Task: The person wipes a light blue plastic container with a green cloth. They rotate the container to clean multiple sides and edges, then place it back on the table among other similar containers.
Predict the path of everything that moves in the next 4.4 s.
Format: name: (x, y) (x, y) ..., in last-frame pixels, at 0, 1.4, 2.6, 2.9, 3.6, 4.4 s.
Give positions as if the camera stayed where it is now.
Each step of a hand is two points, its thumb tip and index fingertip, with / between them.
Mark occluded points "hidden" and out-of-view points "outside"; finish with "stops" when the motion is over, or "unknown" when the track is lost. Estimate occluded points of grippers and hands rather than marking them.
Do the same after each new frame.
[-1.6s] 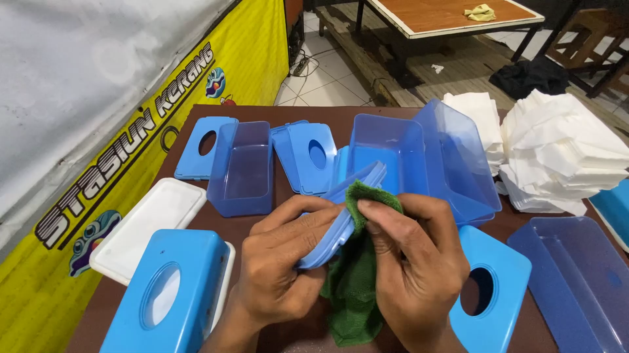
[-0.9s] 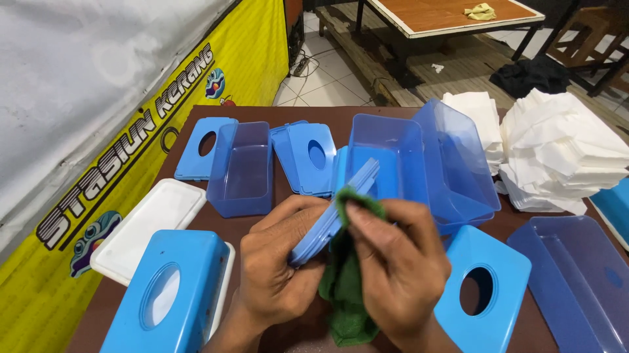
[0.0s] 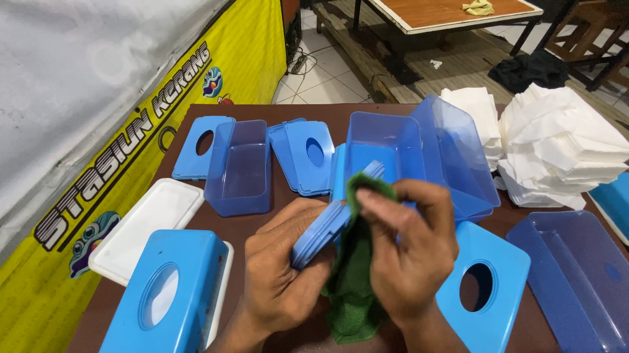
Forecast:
light blue plastic lid with oval slot: (332, 218) (326, 184) (328, 198) (331, 211) (309, 221) (293, 212)
green cloth: (354, 265) (349, 267) (345, 278) (355, 265) (343, 243) (331, 179)
left hand: (328, 242)/(347, 215) (310, 234)/(338, 190) (328, 235)/(341, 190) (328, 242)/(345, 189) (270, 222)/(280, 261) (245, 219)/(264, 256)
right hand: (370, 200)/(364, 195) (355, 215)/(348, 208) (338, 228)/(344, 222) (357, 206)/(358, 199) (352, 195)/(346, 164) (303, 251)/(325, 176)

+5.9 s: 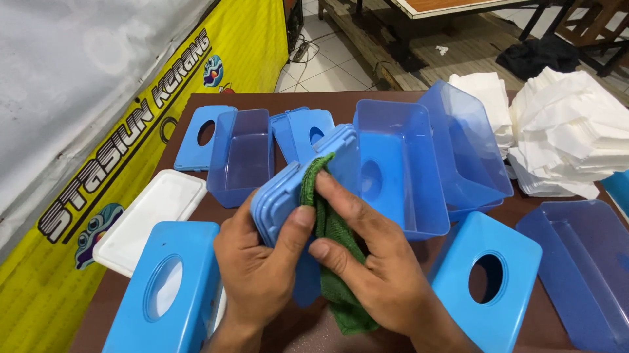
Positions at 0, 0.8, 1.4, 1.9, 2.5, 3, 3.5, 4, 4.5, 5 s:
light blue plastic lid with oval slot: (295, 191) (251, 178) (275, 194) (274, 202) (275, 207) (273, 201) (315, 209) (263, 200) (220, 181) (256, 193)
green cloth: (336, 245) (314, 250) (372, 231) (328, 196) (326, 193) (322, 196) (356, 227) (315, 195) (287, 209) (313, 223)
left hand: (305, 210)/(302, 182) (242, 198)/(217, 202) (241, 185)/(245, 203) (232, 213)/(292, 177) (215, 216)/(276, 197) (202, 223)/(236, 262) (262, 253)/(311, 241) (203, 251)/(258, 255) (124, 229)/(172, 164) (209, 242)/(180, 244)
right hand: (314, 246)/(319, 178) (321, 283)/(342, 270) (440, 248)/(366, 171) (304, 248)/(302, 240) (311, 228)/(304, 192) (299, 230)/(298, 184) (349, 190)/(368, 139) (304, 239)/(288, 193) (261, 282)/(245, 261) (295, 239)/(316, 219)

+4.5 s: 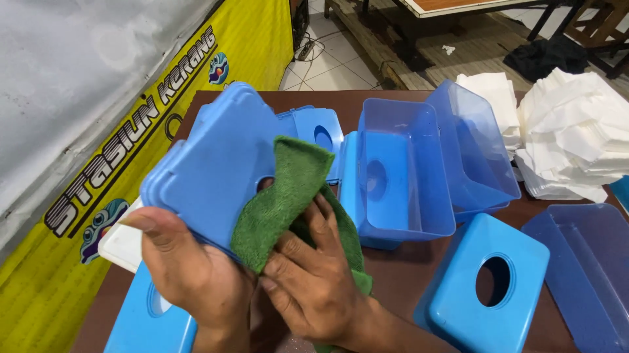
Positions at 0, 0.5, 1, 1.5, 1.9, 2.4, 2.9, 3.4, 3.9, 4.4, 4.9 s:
light blue plastic lid with oval slot: (226, 176) (262, 190) (220, 185) (201, 178) (264, 183) (292, 194) (225, 179) (221, 172) (298, 176) (303, 168) (259, 170)
green cloth: (293, 206) (319, 220) (315, 259) (302, 265) (305, 241) (333, 262) (315, 280) (292, 276) (315, 263) (307, 247) (282, 259)
left hand: (131, 223)/(178, 160) (214, 238)/(186, 239) (106, 246)/(156, 241) (93, 238)/(133, 183) (195, 246)/(239, 193) (225, 239)/(276, 239) (120, 223)/(149, 175) (129, 224)/(165, 214) (237, 224)/(283, 180) (262, 230)/(286, 205) (196, 190)/(198, 176)
right hand: (267, 279)/(250, 258) (300, 236)/(321, 216) (317, 223)/(308, 215) (305, 240)/(293, 244) (310, 243)/(306, 248) (345, 202)/(339, 191) (329, 226)/(315, 212) (287, 248)/(278, 234) (319, 235)/(308, 208) (300, 245)/(290, 230) (287, 263)/(270, 256)

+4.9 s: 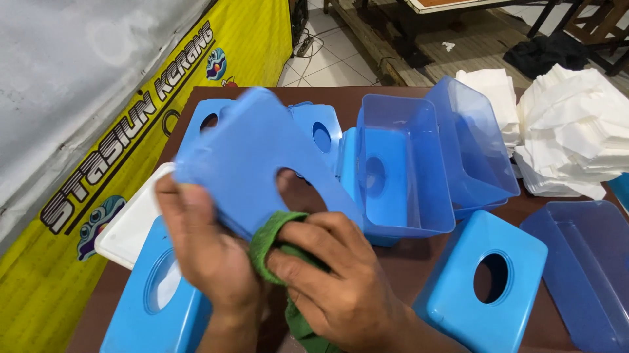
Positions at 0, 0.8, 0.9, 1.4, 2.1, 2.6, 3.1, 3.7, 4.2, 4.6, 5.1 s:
light blue plastic lid with oval slot: (258, 167) (187, 168) (187, 158) (174, 141) (184, 157) (181, 155) (171, 135) (151, 140) (156, 130) (157, 129) (169, 127)
green cloth: (280, 257) (328, 264) (333, 264) (296, 230) (286, 256) (296, 265) (310, 263) (299, 263) (316, 262) (317, 262) (326, 267)
left hand: (193, 187)/(195, 173) (72, 205)/(100, 133) (132, 196)/(132, 150) (189, 190)/(137, 157) (163, 174)/(145, 134) (165, 177)/(140, 138) (167, 174)/(128, 130) (137, 180)/(105, 142) (156, 180)/(118, 135) (168, 186)/(122, 148) (185, 199)/(105, 150)
right hand: (285, 262)/(269, 255) (325, 196)/(323, 174) (333, 195)/(333, 175) (289, 240)/(281, 216) (285, 236)/(269, 221) (294, 228)/(277, 211) (313, 212)/(300, 188) (299, 227)/(294, 201) (326, 212)/(322, 181) (327, 211)/(324, 188) (333, 213)/(330, 196)

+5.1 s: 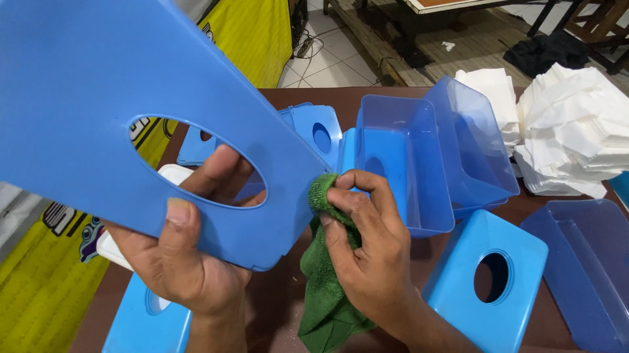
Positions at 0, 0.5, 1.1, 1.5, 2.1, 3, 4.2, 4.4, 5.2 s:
light blue plastic lid with oval slot: (167, 132) (176, 129) (317, 162) (237, 132) (299, 142) (334, 151) (387, 182) (398, 186) (387, 178)
green cloth: (324, 270) (317, 271) (340, 261) (324, 271) (315, 256) (335, 251) (379, 253) (392, 248) (386, 253)
left hand: (183, 203)/(105, 155) (227, 202)/(166, 155) (309, 215)/(305, 182) (229, 194)/(205, 144) (263, 201)/(281, 154) (292, 222)/(312, 189) (357, 236)/(365, 211) (363, 245)/(374, 218) (356, 249)/(379, 223)
right hand: (331, 215)/(328, 199) (330, 215)/(329, 184) (363, 194)/(360, 168) (336, 215)/(317, 191) (313, 235)/(296, 215) (342, 225)/(325, 202) (425, 189)/(437, 153) (450, 182)/(455, 132) (443, 169)/(461, 120)

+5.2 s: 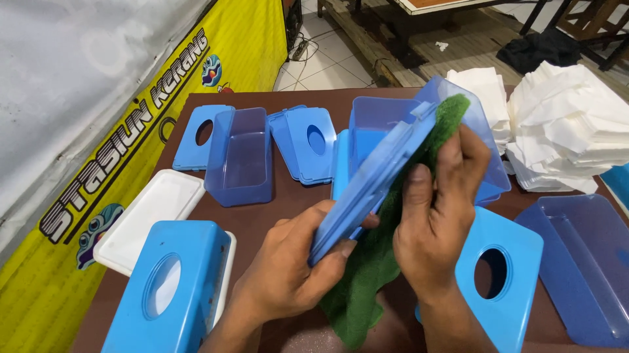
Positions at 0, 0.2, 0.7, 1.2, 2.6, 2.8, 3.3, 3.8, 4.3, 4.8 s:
light blue plastic lid with oval slot: (374, 176) (354, 172) (317, 167) (314, 177) (271, 156) (246, 158) (218, 170) (214, 168) (203, 176) (200, 170)
green cloth: (374, 250) (364, 255) (351, 250) (350, 236) (295, 226) (287, 233) (293, 259) (309, 241) (312, 236) (297, 246)
left hand: (345, 247)/(367, 221) (337, 241)/(340, 217) (306, 233)/(305, 197) (298, 226)/(319, 204) (197, 193)/(255, 142) (201, 180)/(271, 194) (147, 190)/(210, 173) (137, 189)/(206, 185) (127, 199)/(201, 182) (125, 201)/(196, 177)
right hand: (426, 167)/(442, 119) (404, 171)/(404, 137) (369, 181)/(381, 132) (356, 193)/(347, 164) (283, 244)/(259, 224) (276, 253)/(255, 234) (288, 275)/(263, 278) (290, 251)/(282, 237) (301, 237)/(284, 215) (287, 259)/(266, 246)

